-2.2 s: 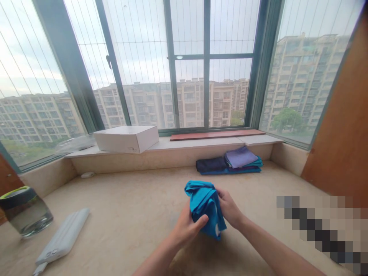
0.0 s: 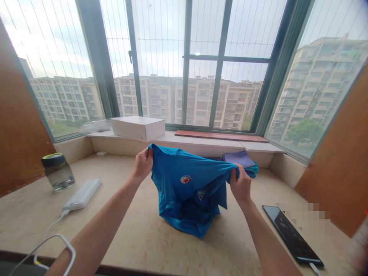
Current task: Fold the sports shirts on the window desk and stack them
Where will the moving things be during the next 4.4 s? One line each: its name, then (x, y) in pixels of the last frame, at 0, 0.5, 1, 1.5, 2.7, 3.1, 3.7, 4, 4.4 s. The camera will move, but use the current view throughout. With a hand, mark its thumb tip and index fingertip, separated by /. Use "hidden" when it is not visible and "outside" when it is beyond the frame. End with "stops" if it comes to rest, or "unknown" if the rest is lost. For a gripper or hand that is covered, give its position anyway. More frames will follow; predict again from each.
teal-blue shirt with small badge: (190, 188) (187, 170) (132, 151) (127, 162) stops
dark navy shirt: (208, 161) (208, 161) (208, 161) (206, 163) (183, 200) (196, 181) (194, 188) (194, 191) (197, 205)
left hand: (154, 146)/(153, 156) (186, 164)/(187, 143) (138, 149)/(128, 150) (170, 180)/(174, 179) (192, 198)/(193, 190) (170, 172)/(173, 175) (187, 196)/(187, 187) (168, 172)/(169, 176) (154, 168)/(151, 162)
right hand: (230, 167)/(228, 164) (195, 126)/(192, 121) (217, 169)/(214, 164) (211, 168)/(208, 164) (195, 181)/(193, 195) (238, 167)/(232, 167) (205, 193)/(204, 184) (217, 179)/(214, 180) (233, 172)/(233, 169)

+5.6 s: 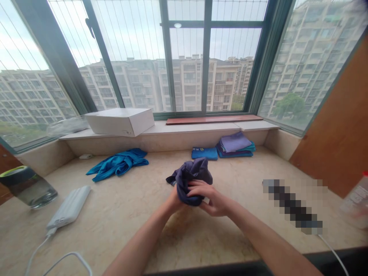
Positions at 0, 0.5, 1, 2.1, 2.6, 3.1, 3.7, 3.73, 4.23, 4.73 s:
dark navy shirt: (191, 181) (151, 172) (118, 164) stops
lavender shirt: (235, 143) (235, 143) hidden (200, 179) (201, 198) (199, 175) (195, 192) (196, 191) (198, 191) (194, 197)
right hand: (198, 200)/(189, 194) (208, 176)/(203, 168) unknown

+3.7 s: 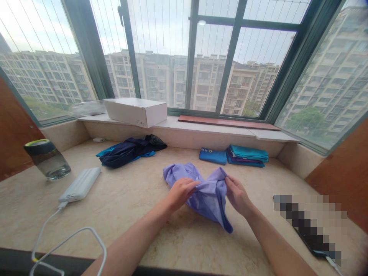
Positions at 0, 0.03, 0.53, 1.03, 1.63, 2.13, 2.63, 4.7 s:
lavender shirt: (202, 193) (204, 192) (206, 192) (200, 198) (201, 203) (194, 188) (141, 151) (141, 151)
two-tone blue shirt: (213, 156) (213, 156) (213, 156) (213, 156) (213, 156) (213, 156) (213, 156) (201, 179)
left hand: (195, 188)/(202, 184) (193, 185)/(200, 182) (183, 184)/(186, 191) (187, 178)/(189, 177) (179, 173)/(179, 163) (188, 178)/(191, 168) (169, 160)/(167, 153) unknown
right hand: (225, 178)/(220, 181) (230, 175)/(225, 176) (245, 170)/(246, 165) (218, 186)/(214, 186) (214, 200)/(211, 181) (208, 195)/(201, 184) (216, 171)/(212, 164) (218, 170)/(209, 171)

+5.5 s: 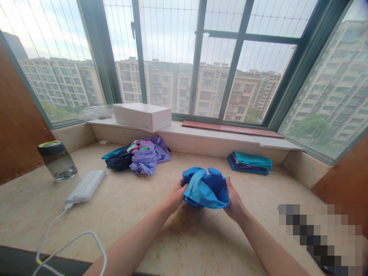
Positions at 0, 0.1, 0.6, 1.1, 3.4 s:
two-tone blue shirt: (205, 188) (205, 184) (200, 195) (200, 194) (143, 151)
left hand: (195, 183)/(195, 179) (182, 172)/(182, 169) (181, 172)/(180, 170) (176, 168)/(177, 167) (169, 160)/(166, 154)
right hand: (227, 176)/(210, 176) (240, 172)/(226, 170) (208, 195)/(206, 182) (221, 182)/(218, 182) (214, 188)/(208, 185)

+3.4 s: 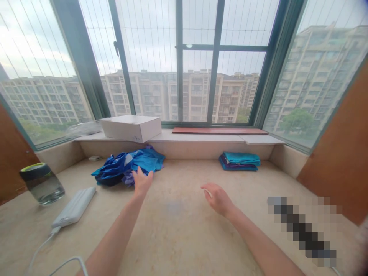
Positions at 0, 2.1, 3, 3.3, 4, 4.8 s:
turquoise shirt with white print: (241, 158) (196, 190) (198, 205) (207, 211) (213, 210) (207, 211)
left hand: (160, 169)/(157, 163) (167, 175)/(167, 177) (181, 187)/(181, 189) (178, 186)/(183, 178) (179, 197)/(183, 179) (187, 201)/(189, 180)
right hand: (206, 191)/(201, 189) (227, 171)/(225, 171) (217, 183)/(216, 185) (224, 177)/(221, 172) (225, 175)/(223, 182) (228, 180)/(225, 174)

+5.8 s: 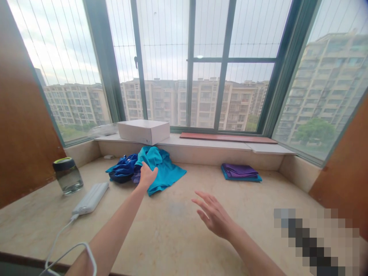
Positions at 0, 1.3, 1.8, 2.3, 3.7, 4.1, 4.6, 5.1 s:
deep purple shirt: (240, 171) (199, 185) (190, 205) (192, 206) (201, 200) (209, 195) (203, 200) (198, 198)
right hand: (200, 212)/(192, 202) (205, 165)/(204, 156) (207, 185)/(205, 180) (206, 191)/(204, 191) (219, 184)/(215, 182) (246, 180)/(242, 178) (204, 206)/(205, 189) (197, 210)/(190, 203)

